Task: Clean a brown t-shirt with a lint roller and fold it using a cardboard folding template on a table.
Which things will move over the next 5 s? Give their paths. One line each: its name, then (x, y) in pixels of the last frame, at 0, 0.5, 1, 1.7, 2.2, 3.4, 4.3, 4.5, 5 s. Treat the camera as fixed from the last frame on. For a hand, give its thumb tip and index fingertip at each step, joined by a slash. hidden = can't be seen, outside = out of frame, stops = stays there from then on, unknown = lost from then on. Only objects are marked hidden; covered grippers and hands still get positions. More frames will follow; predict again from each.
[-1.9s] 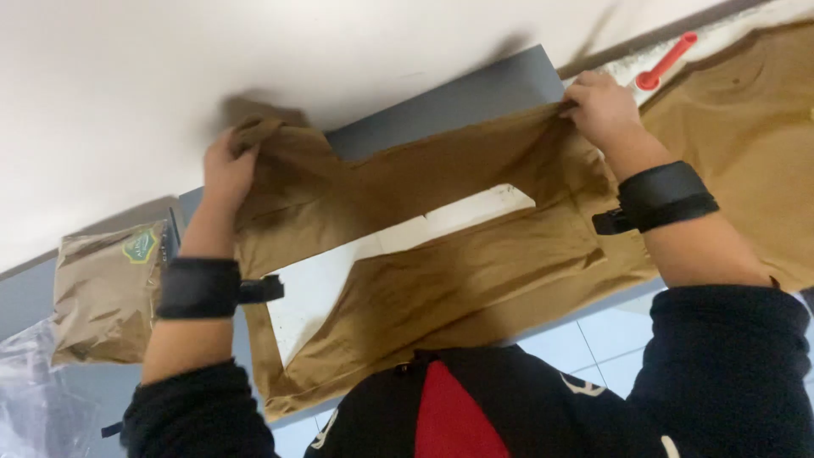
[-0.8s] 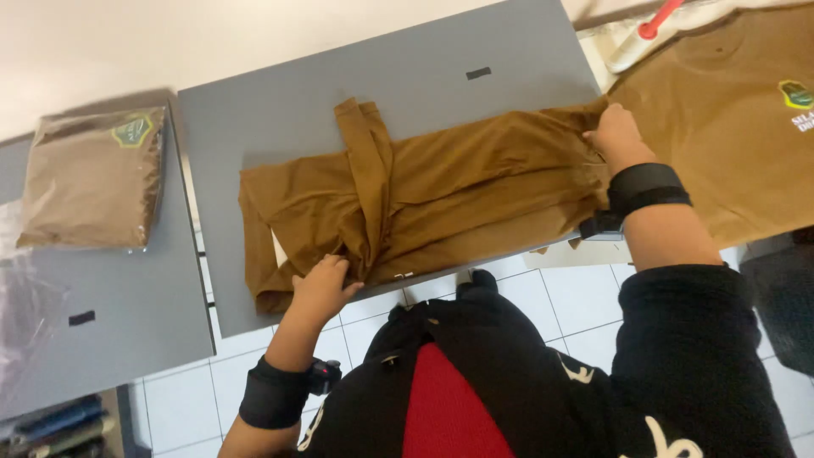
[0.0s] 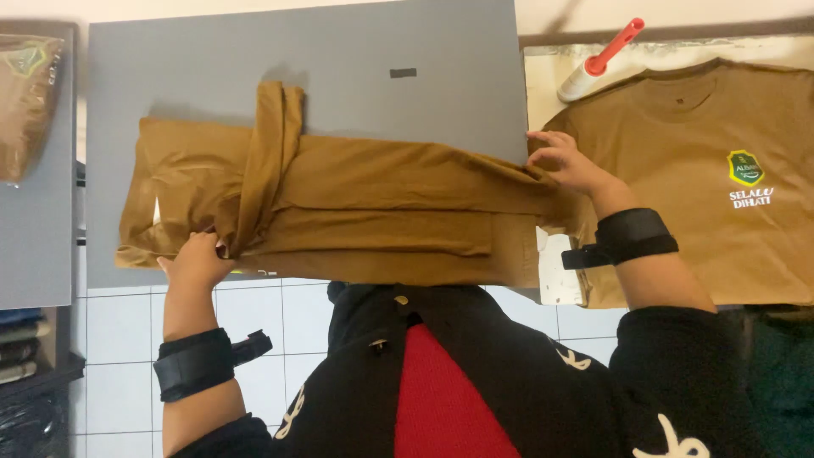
brown long-sleeved t-shirt: (343, 207) (332, 211) (325, 209) (329, 203) (339, 208) (329, 218) (325, 215) (343, 213) (339, 201)
left hand: (229, 265)/(220, 250) (221, 269)/(208, 252) (224, 268)/(206, 255) (334, 199)/(334, 201) (339, 221)/(342, 217) (349, 293)/(352, 268) (259, 281)/(228, 237) (233, 292)/(202, 242) (227, 259)/(231, 245)
right hand: (547, 178)/(528, 165) (522, 187)/(506, 163) (557, 165)/(570, 163) (533, 195)/(527, 189) (528, 237)/(525, 230) (506, 252)/(510, 228) (487, 253)/(487, 225) (463, 232)/(465, 215) (303, 174)/(286, 172)

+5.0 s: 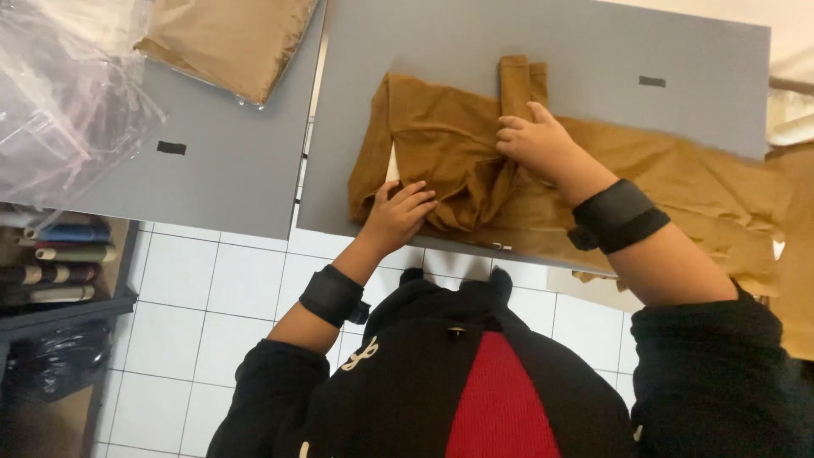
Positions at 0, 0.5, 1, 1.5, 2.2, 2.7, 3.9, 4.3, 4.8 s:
brown long-sleeved t-shirt: (560, 184) (548, 174) (560, 162) (558, 163) (553, 148) (558, 140) (542, 153) (559, 174) (551, 174)
left hand: (422, 216)/(433, 203) (421, 210)/(430, 199) (421, 207)/(422, 202) (421, 186)/(422, 186) (425, 186)/(423, 175) (424, 189)/(422, 174) (413, 190)/(415, 173) (409, 186)/(411, 171) (403, 196)/(411, 176)
right hand: (521, 150)/(502, 144) (569, 310)/(578, 310) (526, 378)/(517, 369) (534, 382)/(541, 379) (596, 364)/(614, 358) (463, 274)/(467, 255) (555, 375)/(570, 360) (581, 395)/(632, 389) (590, 413)/(593, 404)

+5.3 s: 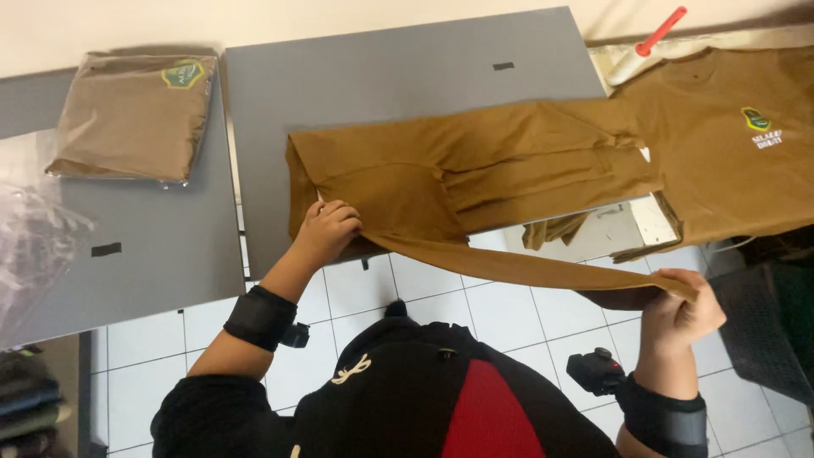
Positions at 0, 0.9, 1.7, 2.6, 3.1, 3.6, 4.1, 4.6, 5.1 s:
brown long-sleeved t-shirt: (464, 172) (460, 167) (471, 179) (511, 158) (517, 159) (523, 159) (547, 146) (521, 115) (501, 141)
white cardboard folding template: (319, 197) (319, 197) (323, 196) (251, 204) (99, 234) (34, 219) (127, 189) stops
left hand: (352, 230)/(355, 224) (372, 140)/(368, 129) (312, 184)/(300, 192) (139, 210)/(131, 223) outside (2, 197)/outside (398, 234)/(404, 200) (398, 224)/(373, 190) (424, 215)/(414, 177)
right hand: (658, 270)/(660, 273) (623, 114)/(638, 109) (648, 126)/(659, 138) (648, 104)/(658, 104) unknown

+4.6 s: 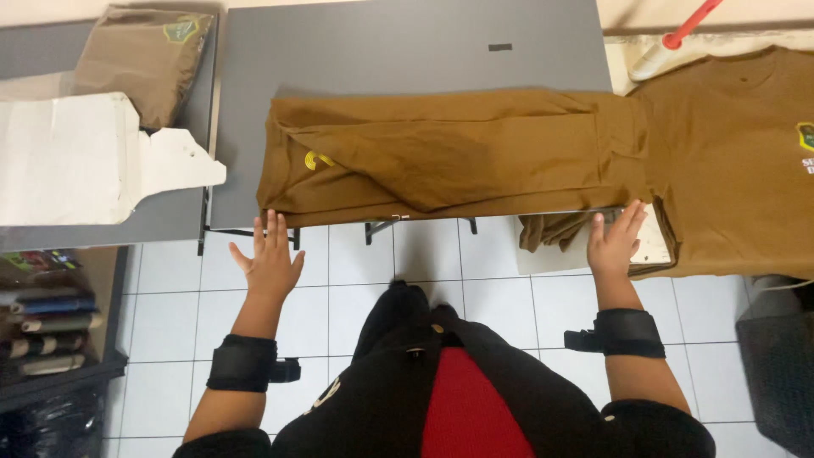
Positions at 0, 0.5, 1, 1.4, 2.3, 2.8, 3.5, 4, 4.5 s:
brown long-sleeved t-shirt: (458, 153) (450, 166) (440, 179) (385, 175) (367, 190) (371, 188) (375, 190) (361, 190) (348, 194)
left hand: (299, 253)/(276, 217) (324, 249)/(316, 212) (288, 262)/(290, 221) (388, 227)/(374, 194) (347, 191)/(382, 174) (392, 228)/(382, 190) (374, 237)/(361, 208) (375, 262)/(374, 214) (404, 255)/(409, 219)
right hand: (592, 217)/(629, 198) (633, 151)/(641, 158) (631, 169)/(629, 179) (573, 173)/(551, 184) (437, 103)/(439, 80) (484, 274)/(444, 250) (484, 134)/(488, 131) (481, 258)/(443, 234) (467, 187)/(433, 195)

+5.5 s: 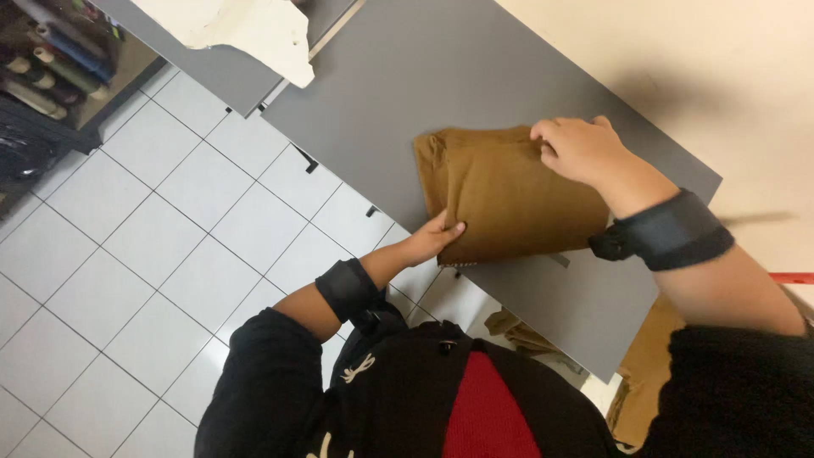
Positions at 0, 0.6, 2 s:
left hand: (466, 232)/(478, 218) (454, 178)/(446, 132) (450, 235)/(474, 201)
right hand: (547, 162)/(536, 145) (565, 153)/(573, 154) (573, 260)/(566, 230)

